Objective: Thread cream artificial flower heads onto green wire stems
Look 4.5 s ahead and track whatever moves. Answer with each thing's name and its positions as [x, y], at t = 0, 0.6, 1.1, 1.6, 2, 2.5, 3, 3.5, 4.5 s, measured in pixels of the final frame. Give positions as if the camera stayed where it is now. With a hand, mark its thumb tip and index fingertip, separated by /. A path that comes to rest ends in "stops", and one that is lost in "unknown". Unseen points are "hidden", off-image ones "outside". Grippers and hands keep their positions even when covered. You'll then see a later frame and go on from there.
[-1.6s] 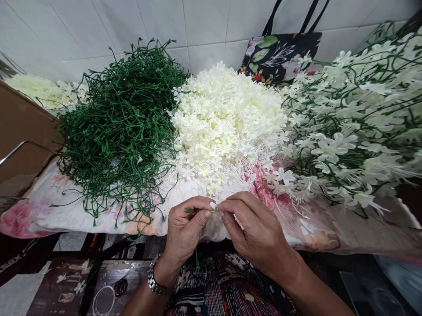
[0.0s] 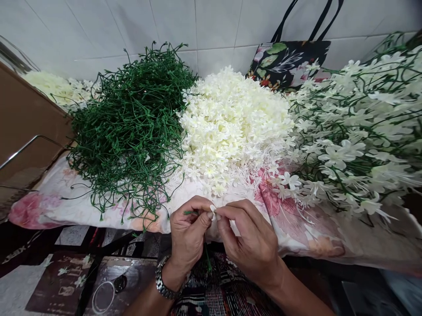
green wire stem: [196, 215] [203, 239] [197, 215] [196, 215] [196, 219] [207, 213] [217, 223] [219, 224] [216, 222]
cream flower head: [213, 212] [210, 212] [210, 213] [213, 218] [216, 217] [225, 216] [225, 225] [223, 224] [220, 221]
left hand: [216, 213]/[210, 211] [214, 211]/[204, 209] [216, 212]/[208, 210] [217, 214]/[212, 216] [214, 216]/[215, 220] [209, 216]/[216, 203] [213, 221]/[223, 224] [210, 223]/[222, 230] [209, 221]/[217, 234]
right hand: [223, 213]/[216, 216] [222, 212]/[215, 215] [223, 214]/[213, 215] [221, 219]/[219, 224] [221, 216]/[216, 216] [232, 213]/[230, 219] [234, 223]/[229, 227] [232, 222]/[225, 231] [224, 219]/[222, 226]

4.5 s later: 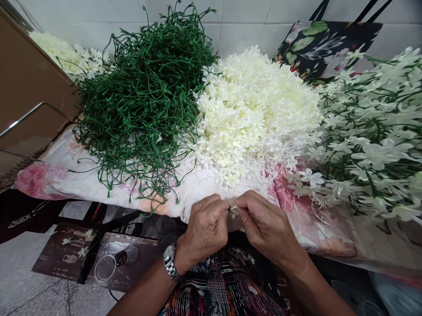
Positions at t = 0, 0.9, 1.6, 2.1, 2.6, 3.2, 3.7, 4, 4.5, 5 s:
green wire stem: [228, 210] [227, 211] [227, 208] [226, 209] [223, 212] [223, 209] [221, 207] [219, 206] [215, 226] [215, 219]
cream flower head: [233, 210] [232, 208] [231, 208] [230, 210] [231, 213] [227, 207] [223, 205] [222, 204] [204, 206] [221, 219]
left hand: [222, 208]/[229, 223] [222, 210]/[231, 220] [220, 210]/[230, 220] [217, 209]/[224, 225] [219, 210]/[228, 223] [217, 206]/[227, 215] [215, 205]/[224, 218] [215, 205]/[222, 216] [215, 207]/[205, 208] [214, 212]/[219, 223]
right hand: [238, 208]/[235, 214] [243, 210]/[234, 211] [237, 209]/[233, 214] [235, 210]/[231, 216] [246, 216]/[239, 211] [236, 207]/[232, 211] [233, 204]/[227, 210] [232, 206]/[224, 207] [230, 231]/[220, 219] [230, 222]/[223, 220]

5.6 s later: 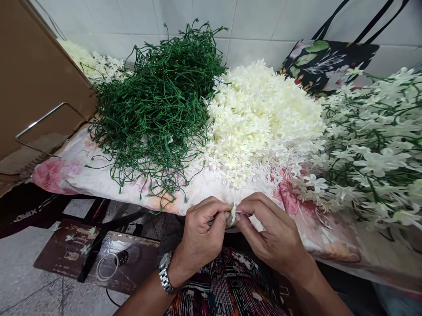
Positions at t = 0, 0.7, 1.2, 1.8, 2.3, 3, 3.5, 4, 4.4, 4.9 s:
green wire stem: [229, 213] [215, 204] [216, 223] [219, 218] [213, 176] [226, 181] [213, 175] [220, 186] [221, 195] [221, 191]
cream flower head: [233, 213] [220, 201] [196, 200] [208, 225] [202, 185] [197, 179] [192, 174] [196, 190] [201, 209] [195, 198]
cream flower head: hidden hidden hidden hidden hidden hidden [228, 176] [237, 193] [239, 202] [235, 201]
left hand: [224, 211]/[234, 219] [218, 198]/[219, 199] [212, 211]/[202, 208] [228, 218]/[225, 225] [217, 179]/[217, 182] [218, 180]/[233, 178] [231, 178]/[223, 176] [240, 192]/[231, 192] [237, 199]/[237, 200] [240, 198]/[231, 197]
right hand: [241, 212]/[237, 219] [245, 214]/[241, 202] [241, 218]/[234, 222] [237, 221]/[222, 210] [283, 192]/[273, 195] [268, 185]/[263, 192] [270, 185]/[265, 189] [254, 199]/[243, 199] [251, 204]/[242, 205] [247, 203]/[238, 204]

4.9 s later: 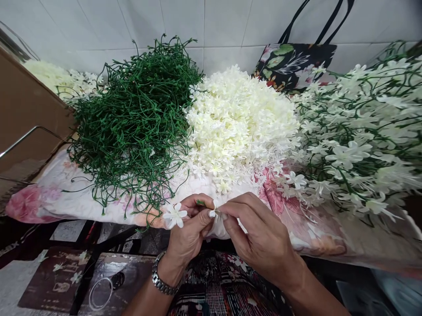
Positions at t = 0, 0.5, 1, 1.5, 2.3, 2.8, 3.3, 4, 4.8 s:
green wire stem: [200, 204] [206, 209] [204, 213] [208, 214] [216, 223] [214, 220] [212, 217] [210, 219] [206, 214]
cream flower head: [174, 215] [187, 233] [191, 236] [190, 236] [208, 256] [211, 237] [211, 233] [201, 235] [202, 231]
cream flower head: [215, 213] [216, 213] [217, 211] [223, 215] [223, 223] [220, 217] [216, 214] [216, 216] [209, 209]
left hand: [218, 210]/[213, 208] [215, 211]/[218, 214] [211, 211]/[214, 215] [214, 212]/[222, 218] [212, 227]/[227, 226] [208, 222]/[219, 234] [207, 220]/[214, 229] [209, 216]/[211, 232] [207, 215]/[201, 232]
right hand: [227, 214]/[218, 215] [225, 216]/[215, 221] [220, 221]/[214, 199] [228, 214]/[223, 215] [231, 222]/[224, 229] [228, 215]/[220, 220] [223, 212]/[217, 217] [226, 215]/[217, 218] [217, 211]/[210, 217]

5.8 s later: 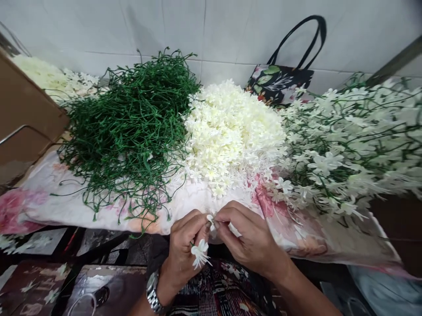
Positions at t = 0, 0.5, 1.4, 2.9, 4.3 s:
green wire stem: [206, 225] [222, 218] hidden hidden hidden
cream flower head: [200, 254] [211, 244] hidden hidden hidden
cream flower head: [211, 221] [229, 217] hidden hidden hidden
left hand: [205, 223]/[208, 240] [220, 220]/[228, 218] [200, 207]/[208, 204] [202, 206]/[213, 201] [220, 202]/[215, 199]
right hand: [222, 221]/[215, 227] [242, 217]/[235, 224] [315, 198]/[313, 186] [218, 204]/[214, 205] [246, 201]/[245, 200]

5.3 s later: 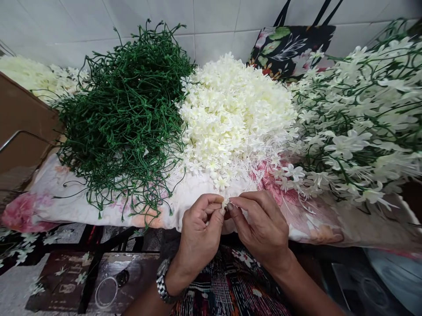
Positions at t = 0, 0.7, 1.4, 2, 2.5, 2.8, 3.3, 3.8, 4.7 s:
cream flower head: [226, 204] [222, 212] [221, 215] [232, 205] [229, 206] [228, 205] [231, 205] [234, 204] [226, 225]
green wire stem: hidden hidden hidden hidden [176, 190] [180, 198] [195, 217] [201, 194] [220, 224]
left hand: [225, 208]/[226, 206] [220, 211]/[220, 212] [218, 214]/[220, 220] [167, 187]/[173, 192] [167, 193]/[172, 198] [173, 200]/[179, 210] [185, 203]/[193, 210] [196, 193]/[203, 201] [212, 221]/[221, 229]
right hand: [234, 203]/[229, 204] [229, 212]/[227, 213] [223, 219]/[216, 209] [236, 207]/[233, 205] [233, 208]/[228, 208] [234, 207]/[229, 207] [235, 206]/[232, 206] [238, 204]/[235, 206] [234, 222]/[227, 232]

